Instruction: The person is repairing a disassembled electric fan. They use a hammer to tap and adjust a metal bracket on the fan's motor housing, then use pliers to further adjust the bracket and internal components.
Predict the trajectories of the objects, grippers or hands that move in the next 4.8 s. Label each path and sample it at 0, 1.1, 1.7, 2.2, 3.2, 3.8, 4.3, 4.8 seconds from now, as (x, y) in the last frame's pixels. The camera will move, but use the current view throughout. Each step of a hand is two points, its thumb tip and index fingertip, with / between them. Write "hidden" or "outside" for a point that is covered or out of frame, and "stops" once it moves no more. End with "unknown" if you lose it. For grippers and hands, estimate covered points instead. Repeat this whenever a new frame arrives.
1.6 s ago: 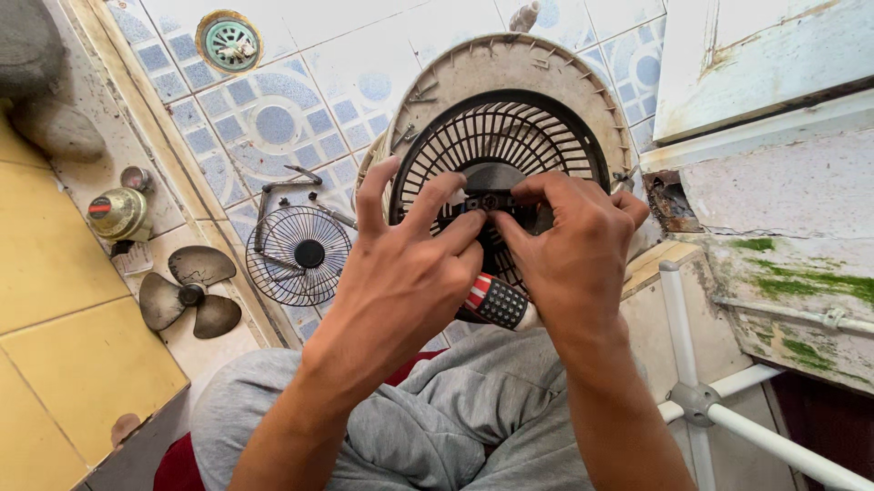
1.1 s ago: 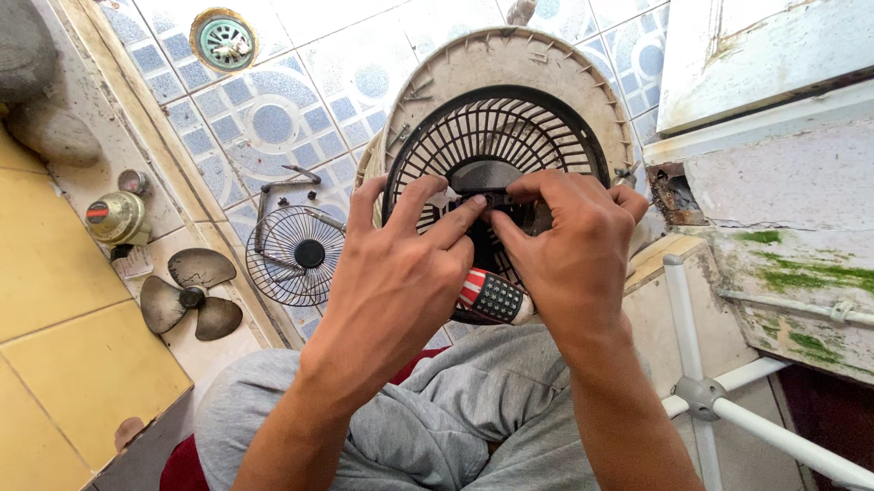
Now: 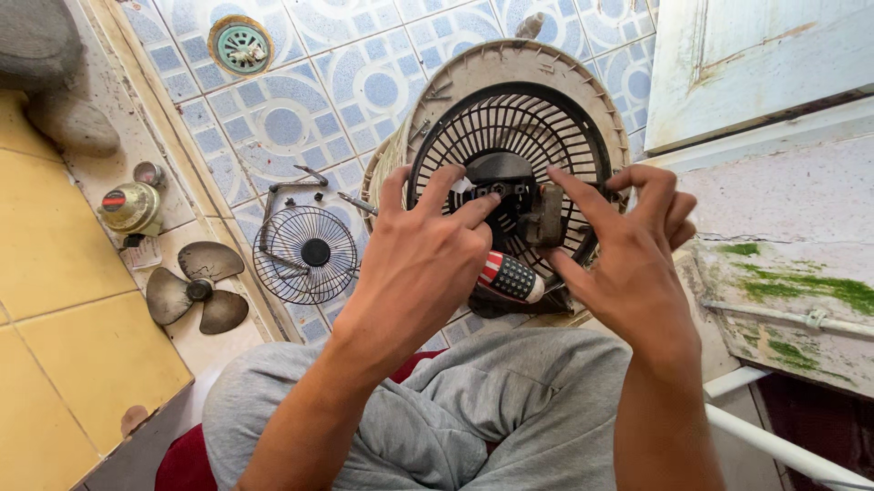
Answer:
screwdriver with flag-pattern handle: (500, 273) (483, 264) (482, 256) (461, 244) (447, 290) (458, 285) (459, 291) (454, 293)
black plastic fan grille housing: (508, 191) (501, 187) (510, 186) (512, 189) (523, 211) (524, 204) stops
metal fan motor block: (544, 214) (508, 209) (510, 209) (530, 213) (572, 208) hidden hidden hidden
left hand: (473, 242)/(464, 246) (467, 247)/(461, 232) (462, 252)/(451, 228) (472, 213)/(440, 219) (453, 301)/(438, 283) (446, 285)/(440, 273) stops
right hand: (556, 260)/(556, 183) (513, 255)/(504, 177) (509, 263)/(518, 178) (539, 253)/(535, 179) (582, 223)/(564, 172) (521, 229)/(537, 203) (521, 217)/(533, 191) (526, 219)/(538, 191)

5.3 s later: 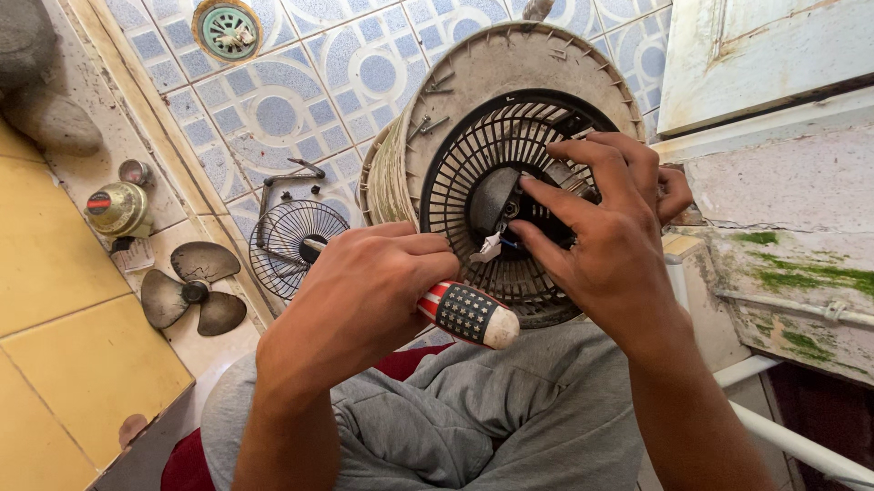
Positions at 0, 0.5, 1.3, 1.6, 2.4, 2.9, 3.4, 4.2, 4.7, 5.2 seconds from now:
right hand: (514, 232)/(525, 186) (510, 242)/(538, 189) (508, 231)/(512, 215) (507, 234)/(519, 219) (522, 233)/(527, 224) (516, 231)/(521, 220) (513, 233)/(518, 225) (515, 246)/(514, 235) (514, 240)/(520, 233) (528, 238)/(528, 234)

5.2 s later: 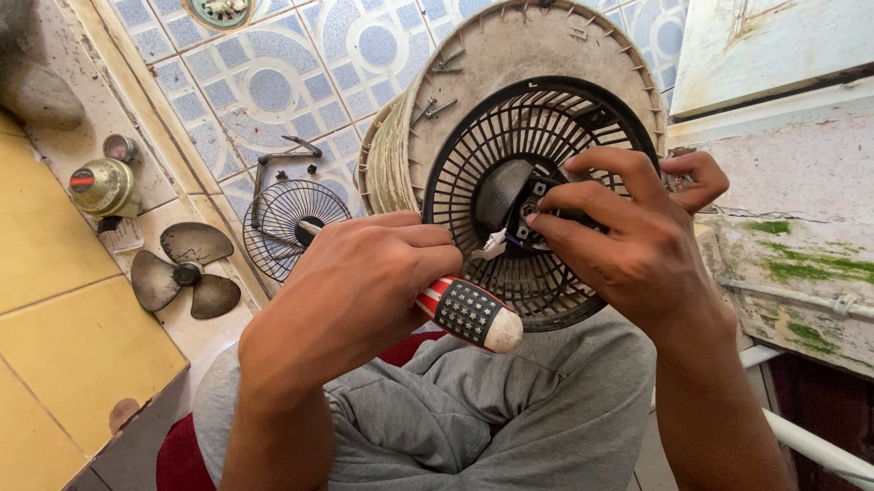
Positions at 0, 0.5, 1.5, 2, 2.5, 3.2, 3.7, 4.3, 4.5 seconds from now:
screwdriver with flag-pattern handle: (453, 307) (453, 310) (470, 225) (474, 231) (475, 230) (476, 238) (467, 286) (483, 299) (486, 293)
left hand: (444, 297)/(431, 286) (441, 295)/(434, 287) (476, 254)/(471, 183) (477, 260)/(469, 198) (477, 257)/(468, 204) (479, 262)/(466, 219) (461, 310)/(495, 241) (456, 299)/(507, 215) (470, 292)/(503, 221)
right hand: (536, 227)/(537, 223) (535, 223)/(536, 219) (519, 215)/(544, 188) (530, 216)/(551, 202) (516, 242)/(517, 223) (527, 222)/(532, 208) (531, 213)/(524, 207) (520, 213)/(519, 208) (526, 217)/(559, 168)

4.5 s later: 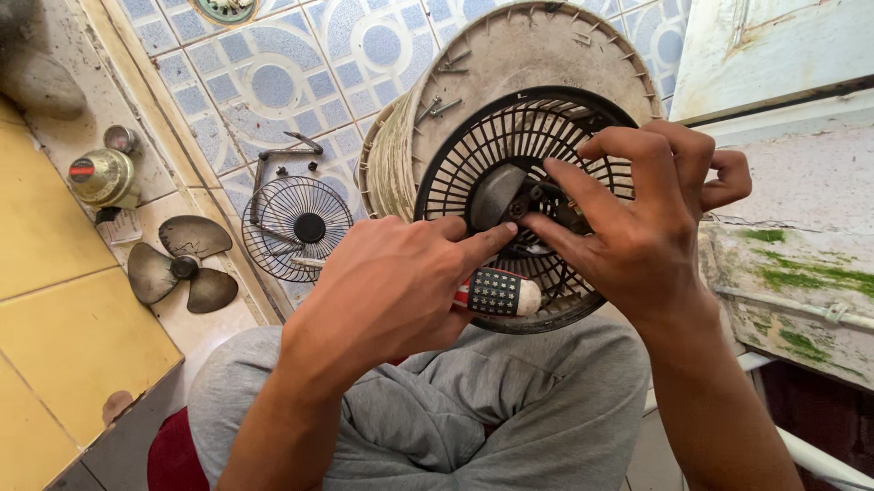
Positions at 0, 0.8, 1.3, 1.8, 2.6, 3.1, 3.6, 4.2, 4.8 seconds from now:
screwdriver with flag-pattern handle: (483, 291) (487, 292) (487, 295) (482, 281) (474, 283) (451, 289) (467, 291) stops
left hand: (468, 289)/(502, 221) (450, 295)/(501, 223) (444, 286)/(490, 237) (441, 292)/(499, 242) (460, 294)/(479, 264) (439, 287)/(487, 261) (446, 305)/(498, 233) (447, 297)/(503, 223) (454, 294)/(501, 224)
right hand: (524, 218)/(557, 171) (546, 208)/(564, 188) (542, 220)/(577, 211) (530, 219)/(542, 208) (532, 222)/(540, 198) (515, 230)/(542, 195) stops

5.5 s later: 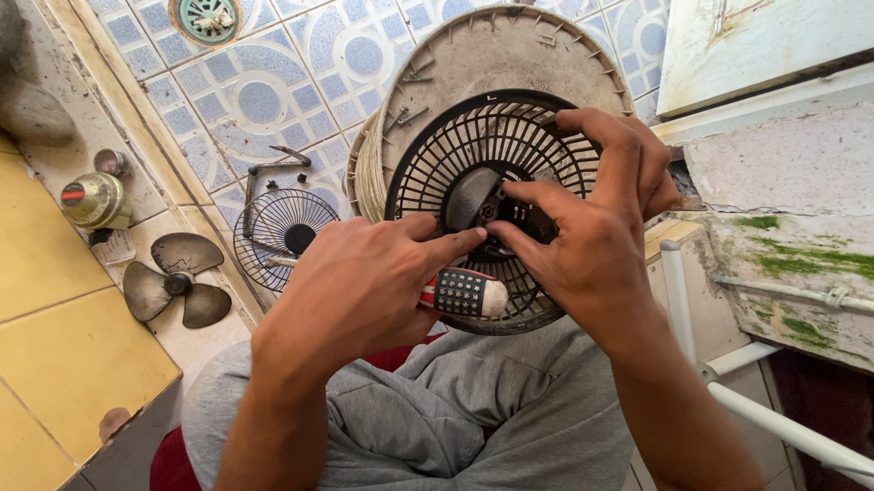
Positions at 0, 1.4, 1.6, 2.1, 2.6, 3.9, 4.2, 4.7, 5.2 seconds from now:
screwdriver with flag-pattern handle: (451, 292) (452, 281) (452, 281) (452, 281) (448, 282) (448, 288) (448, 289) (404, 278) (421, 284)
black plastic fan grille housing: (497, 210) (501, 219) (501, 220) (501, 217) (499, 212) (501, 215) (500, 214) (501, 216) (511, 222)
metal fan motor block: (538, 218) (529, 222) (518, 228) (513, 230) (512, 220) (507, 230) (508, 230) (510, 228) (518, 234)
left hand: (433, 290)/(475, 225) (423, 290)/(468, 239) (424, 289)/(467, 240) (424, 289)/(464, 235) (436, 294)/(468, 238) (431, 292)/(463, 242) (432, 294)/(460, 244) (419, 305)/(409, 290) (431, 314)/(422, 299)
right hand: (490, 228)/(510, 196) (530, 271)/(552, 213) (513, 273)/(554, 218) (508, 269)/(538, 210) (512, 262)/(536, 202) (504, 268)/(533, 207) (502, 271)/(530, 211) (502, 268)/(524, 201) (489, 263)/(530, 199)

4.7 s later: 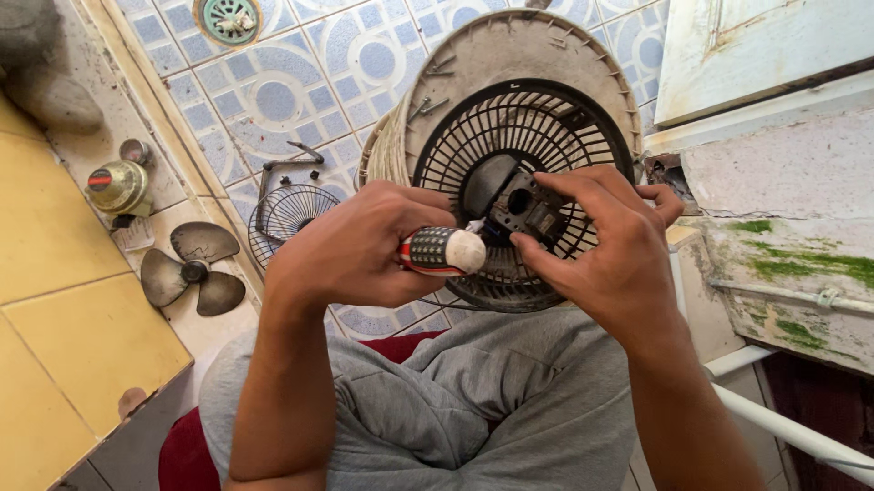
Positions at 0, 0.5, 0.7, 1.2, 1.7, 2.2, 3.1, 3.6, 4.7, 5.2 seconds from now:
screwdriver with flag-pattern handle: (429, 251) (445, 257) (444, 258) (438, 257) (440, 256) (447, 246) (444, 231) (453, 237) stops
black plastic fan grille housing: (522, 195) (530, 201) (529, 199) (523, 199) (522, 203) (519, 210) stops
metal fan motor block: (529, 209) (535, 216) (534, 213) (529, 212) (531, 215) (536, 229) (530, 230) (529, 233) (528, 227) (552, 219)
left hand: (443, 276)/(433, 263) (455, 285)/(445, 272) (459, 288)/(455, 272) (456, 285)/(444, 268) (443, 286)/(430, 268) (448, 283)/(434, 268) (462, 276)/(460, 273) (458, 271)/(444, 267) (465, 261)/(446, 250) (466, 266)/(446, 240)
right hand: (519, 248)/(543, 183) (506, 245)/(547, 182) (506, 241)/(543, 181) (529, 252)/(542, 185) (526, 252)/(536, 188) (521, 259)/(529, 192) (528, 256)/(532, 197) (512, 264)/(525, 195) (512, 262)/(529, 218) (545, 242)/(572, 207)

